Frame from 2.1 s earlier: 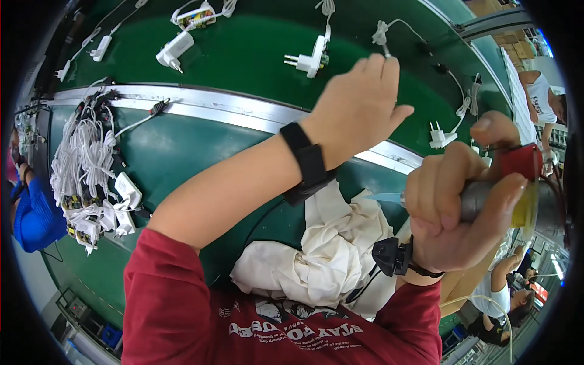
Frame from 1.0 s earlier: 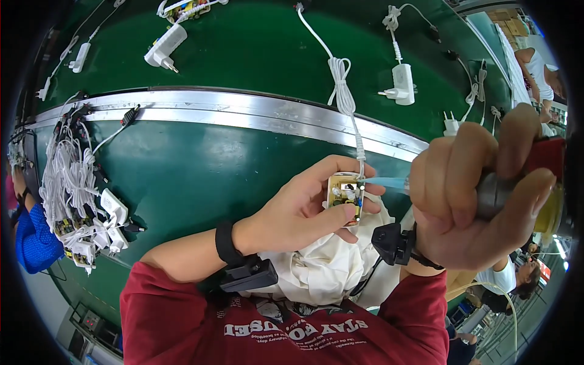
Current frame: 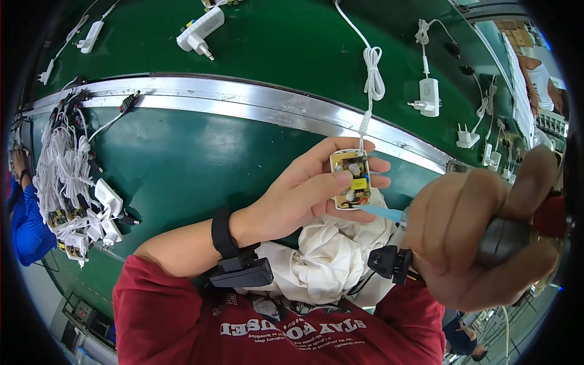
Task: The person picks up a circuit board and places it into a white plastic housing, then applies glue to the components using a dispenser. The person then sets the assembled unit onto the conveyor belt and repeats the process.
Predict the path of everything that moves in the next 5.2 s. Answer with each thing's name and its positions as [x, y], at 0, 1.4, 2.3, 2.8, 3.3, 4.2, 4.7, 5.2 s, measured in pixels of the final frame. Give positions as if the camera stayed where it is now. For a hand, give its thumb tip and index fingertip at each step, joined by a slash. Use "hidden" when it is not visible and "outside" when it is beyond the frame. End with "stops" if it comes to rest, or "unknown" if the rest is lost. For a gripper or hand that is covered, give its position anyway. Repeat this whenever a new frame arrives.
glue dispenser with blue nozzle: [506, 245] [534, 227] [525, 192] [516, 191] [507, 217] [515, 238] [540, 262] [541, 259]
white power adapter with cable: [351, 180] [460, 129] [460, 129] [460, 129] [460, 129] [460, 129] [460, 129] hidden
white power adapter with cable: [201, 29] [264, 4] [364, 194] [360, 191] [344, 168] [364, 176] [524, 101] [509, 139]
left hand: [352, 170]/[371, 144] [258, 32]/[247, 17] [358, 201]/[375, 165] [357, 200]/[376, 165] [342, 168]/[359, 136] [356, 159]/[376, 139] [434, 104]/[449, 73] [396, 43]/[392, 35]

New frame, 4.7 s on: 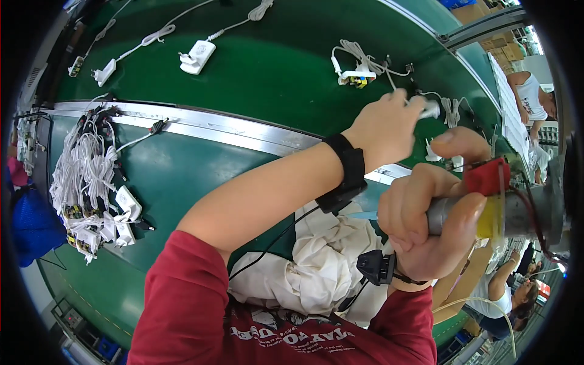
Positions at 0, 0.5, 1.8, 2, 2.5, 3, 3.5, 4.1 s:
glue dispenser with blue nozzle: [474, 216] [478, 216] [486, 180] [481, 181] [471, 184] [457, 201] [438, 206] [445, 204]
white power adapter with cable: [427, 109] [409, 135] stops
white power adapter with cable: [358, 78] hidden [352, 204] [348, 206] [346, 202] [337, 186] [343, 188] [349, 187]
left hand: [406, 132]/[417, 104] [375, 84]/[373, 77] [355, 209]/[363, 189] [355, 215]/[367, 187] [352, 214]/[366, 184] [342, 190]/[355, 163] [337, 174]/[359, 162] [344, 174]/[366, 162]
right hand: [476, 207]/[436, 135] [474, 196]/[426, 141] [489, 139]/[447, 114] [487, 138]/[449, 125] [487, 149]/[449, 131] [486, 178]/[445, 161] [475, 177]/[423, 152] [492, 168]/[426, 119]

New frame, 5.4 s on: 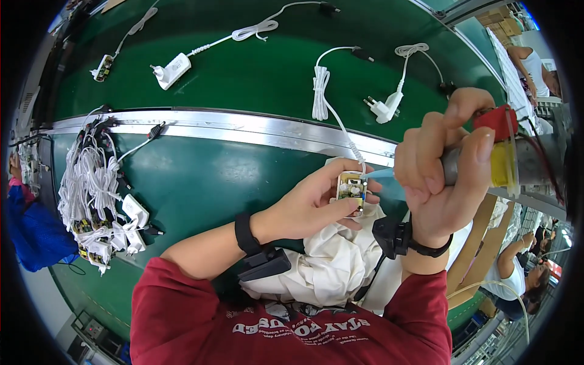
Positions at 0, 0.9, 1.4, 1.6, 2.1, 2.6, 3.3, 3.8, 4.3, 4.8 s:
glue dispenser with blue nozzle: [488, 164] [477, 175] [494, 192] [497, 191] [495, 189] [487, 176] [475, 190] [463, 206] [448, 221] [461, 217]
white power adapter with cable: [351, 193] [348, 186] [366, 156] [374, 143] [393, 107] stops
white power adapter with cable: [172, 70] [172, 70] [172, 70] [172, 70] [284, 98] [341, 203] [336, 193] [332, 192] [329, 192] [332, 187]
left hand: [355, 202]/[368, 170] [352, 199]/[365, 169] [402, 107]/[409, 88] [374, 103]/[370, 85] [282, 98]/[284, 84] [349, 210]/[362, 178] [341, 190]/[355, 165] unknown
right hand: [497, 125]/[450, 104] [501, 151]/[447, 103] [506, 164]/[449, 117] [504, 157]/[447, 117] [487, 159]/[441, 124] [496, 142]/[445, 116] [518, 162]/[463, 133] [506, 175]/[450, 142] [479, 212]/[434, 168] [493, 202]/[442, 159]

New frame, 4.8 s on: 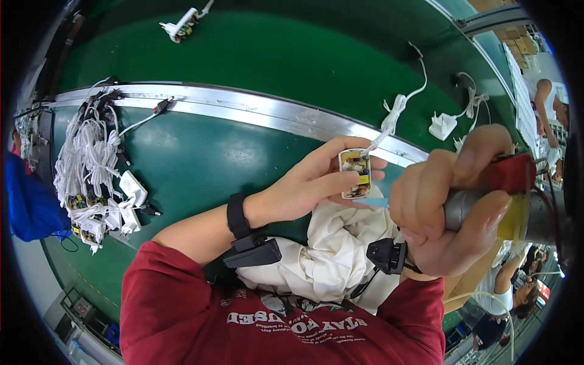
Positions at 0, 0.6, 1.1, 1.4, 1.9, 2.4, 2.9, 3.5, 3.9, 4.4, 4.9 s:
glue dispenser with blue nozzle: [479, 212] [495, 208] [497, 199] [507, 187] [497, 180] [490, 180] [475, 197] [463, 213] [462, 213] [485, 273] [448, 338]
white power adapter with cable: [355, 173] [399, 147] [435, 124] stops
white power adapter with cable: [182, 25] [182, 25] [251, 32] [333, 150] [357, 195] [354, 193] [344, 172] [351, 177] [352, 178] [367, 103] [397, 82]
left hand: [359, 169]/[375, 141] [372, 86]/[363, 59] [251, 40]/[248, 32] [320, 126]/[330, 113] [361, 205]/[374, 174] [361, 207]/[374, 173] [350, 175]/[361, 145] [344, 165]/[368, 151] [344, 165]/[370, 151] [366, 116]/[372, 83] [271, 111]/[268, 70]
right hand: [510, 200]/[464, 156] [488, 189]/[449, 151] [486, 174]/[450, 142] [513, 146]/[467, 124] [513, 146]/[469, 123] [519, 151]/[473, 130] [506, 187]/[462, 152] [497, 205]/[459, 160] [496, 212]/[458, 146] [491, 264]/[457, 122] [474, 352]/[452, 234]

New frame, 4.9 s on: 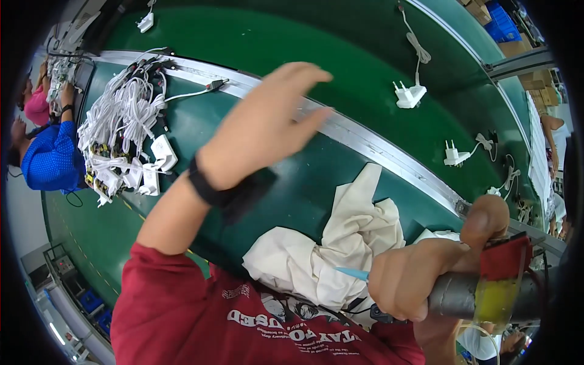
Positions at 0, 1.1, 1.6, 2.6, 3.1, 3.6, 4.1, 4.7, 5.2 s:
glue dispenser with blue nozzle: [474, 297] [478, 199] [497, 164] [479, 151] [461, 157] [442, 152] [445, 164] [472, 153] [480, 151]
white power adapter with cable: [163, 151] hidden [368, 174] [370, 179] [363, 156] [366, 154] [363, 151] [376, 114] [388, 79]
white power adapter with cable: [146, 22] [146, 22] [146, 22] [146, 22] [146, 22] [146, 22] [146, 22] [146, 22] [188, 30]
right hand: [500, 306]/[471, 205] [459, 165]/[443, 131] [511, 132]/[469, 110] [494, 111]/[461, 114] [494, 129]/[456, 128] [491, 122]/[447, 101] [493, 133]/[444, 86] [482, 119]/[444, 89] [468, 111]/[438, 98]

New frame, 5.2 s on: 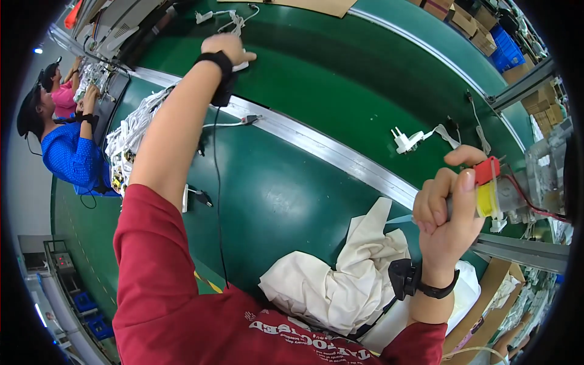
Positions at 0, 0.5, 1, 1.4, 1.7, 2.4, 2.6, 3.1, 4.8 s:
glue dispenser with blue nozzle: [481, 200] [488, 194] [483, 197] [478, 193] [476, 194] [465, 195] [459, 199] [459, 193] [468, 183]
white power adapter with cable: [239, 64] [372, 137] [378, 225] [379, 224] [376, 214] [377, 204] [383, 204] [386, 205] [381, 133]
left hand: [258, 51]/[238, 48] [368, 118]/[377, 119] [383, 233]/[398, 213] [384, 234]/[400, 214] [382, 223]/[396, 205] [381, 203]/[396, 192] [380, 196]/[400, 191] [383, 194]/[403, 193] [132, 203]/[120, 179]
right hand: [473, 168]/[451, 156] [479, 161]/[463, 155] [480, 161]/[459, 161] [480, 161]/[459, 167] [484, 167]/[460, 152] [491, 168]/[459, 165] [488, 176]/[456, 169] [487, 180]/[456, 153] [463, 152]/[441, 144]

